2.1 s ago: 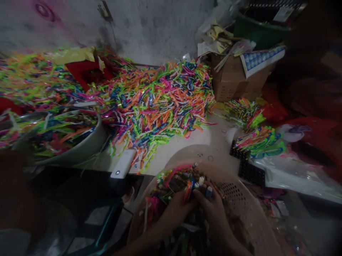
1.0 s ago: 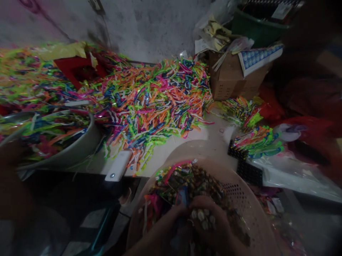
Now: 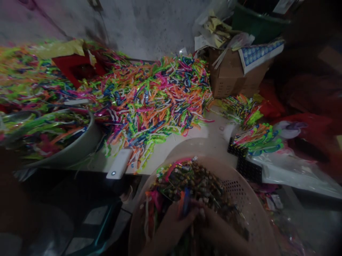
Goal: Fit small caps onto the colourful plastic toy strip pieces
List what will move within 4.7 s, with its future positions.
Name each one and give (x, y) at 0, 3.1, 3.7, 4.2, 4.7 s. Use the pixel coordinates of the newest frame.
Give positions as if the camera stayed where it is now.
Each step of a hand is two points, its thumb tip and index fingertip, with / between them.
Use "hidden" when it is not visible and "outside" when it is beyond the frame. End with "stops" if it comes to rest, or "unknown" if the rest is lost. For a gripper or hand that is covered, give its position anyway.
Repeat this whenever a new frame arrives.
bunch of orange and blue plastic strips: (184, 203) hidden (181, 225) (156, 213) (163, 209)
handful of small white caps: (202, 210) (188, 175) (201, 222) (195, 178) (179, 178)
right hand: (193, 221)/(182, 209) (188, 179)/(179, 171) (183, 234)/(185, 227) (191, 183)/(189, 175) (178, 180)/(176, 175)

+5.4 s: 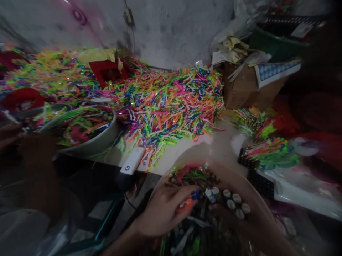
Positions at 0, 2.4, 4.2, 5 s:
bunch of orange and blue plastic strips: (190, 199) (201, 180) hidden hidden
handful of small white caps: (233, 203) (254, 171) hidden (215, 174)
left hand: (189, 201)/(197, 189) (200, 183)/(205, 178) (188, 151)/(191, 143) (202, 133)/(200, 123)
right hand: (216, 205)/(214, 192) (240, 167)/(236, 160) unknown

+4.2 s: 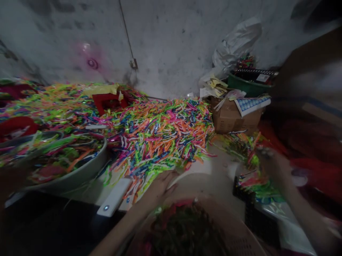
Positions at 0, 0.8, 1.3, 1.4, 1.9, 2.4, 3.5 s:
handful of small white caps: hidden (207, 212) (210, 234) (210, 237) outside outside outside
pink plastic strip: (179, 205) (179, 205) (185, 199) (185, 201) (194, 207) (187, 237) (176, 181)
left hand: (177, 183)/(180, 175) (195, 159)/(193, 148) (189, 202)/(186, 194) (187, 209)/(183, 200) (195, 212)/(195, 212) (212, 222)/(213, 234) (178, 177)/(181, 177)

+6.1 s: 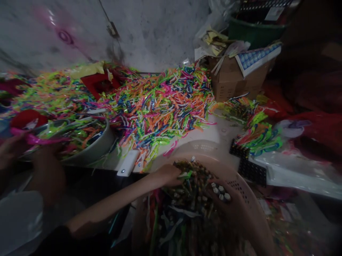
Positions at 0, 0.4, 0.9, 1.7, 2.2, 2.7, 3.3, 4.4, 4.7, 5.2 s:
handful of small white caps: (221, 192) (219, 192) (218, 192) (223, 198) (219, 186) (220, 184) (217, 186) (223, 210) (217, 227) (248, 165)
bunch of green plastic strips: (187, 174) (189, 174) (188, 175) (192, 178) (195, 188) (196, 185) (195, 185) (179, 188) (178, 188) (172, 173)
right hand: (213, 192)/(209, 184) (212, 190)/(208, 183) (214, 192)/(208, 184) (211, 196)/(209, 193) (207, 185)/(203, 186) (208, 181)/(203, 183) (210, 186)/(204, 188) (230, 219)/(208, 189) (222, 219)/(200, 193) unknown

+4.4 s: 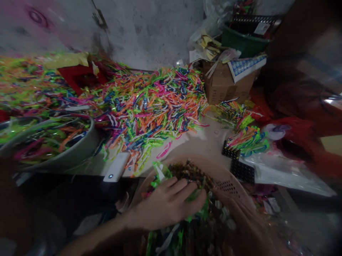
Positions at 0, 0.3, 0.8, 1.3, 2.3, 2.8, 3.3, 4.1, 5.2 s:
handful of small white caps: (223, 213) (219, 231) (244, 166) (258, 130) (222, 193) (216, 195) (262, 123) (217, 184) hidden
bunch of green plastic strips: (179, 193) (178, 193) (171, 178) (171, 184) (177, 184) (176, 185) (170, 185) (176, 171) (164, 184)
left hand: (194, 198)/(204, 193) (193, 201)/(203, 194) (179, 196)/(191, 192) (178, 187)/(187, 179) (187, 186)/(197, 180) (187, 192)/(196, 187) (183, 192)/(186, 182) (192, 181)/(195, 172) (178, 185)/(174, 180)
right hand: (229, 220)/(209, 193) (222, 221)/(201, 197) unknown

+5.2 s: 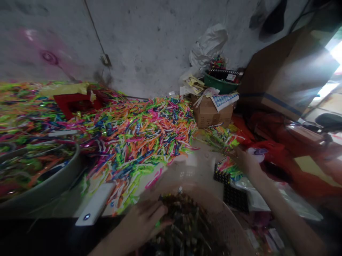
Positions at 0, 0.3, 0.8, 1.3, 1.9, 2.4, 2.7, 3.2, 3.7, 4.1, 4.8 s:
handful of small white caps: hidden hidden (206, 219) (195, 220) hidden hidden hidden hidden (239, 198) (225, 226) (219, 234)
bunch of green plastic strips: (155, 223) (158, 219) (172, 213) (175, 214) (177, 218) (179, 226) (178, 234) hidden hidden hidden hidden
left hand: (170, 223)/(165, 217) (168, 222)/(165, 217) (179, 215)/(179, 207) (178, 219)/(184, 201) (180, 223)/(184, 210) (178, 232)/(187, 224) (181, 235)/(184, 226) outside/(168, 244) (174, 245)/(179, 240) (195, 226)/(200, 215) (193, 234)/(199, 228)
right hand: (230, 154)/(227, 156) (227, 159)/(227, 158) (198, 222)/(195, 214) (188, 222)/(186, 216) (209, 229)/(185, 216) (208, 239)/(188, 233) (205, 247)/(183, 237) (236, 162)/(231, 163) (220, 192)/(216, 194) (203, 222)/(204, 226) (201, 229)/(197, 230)

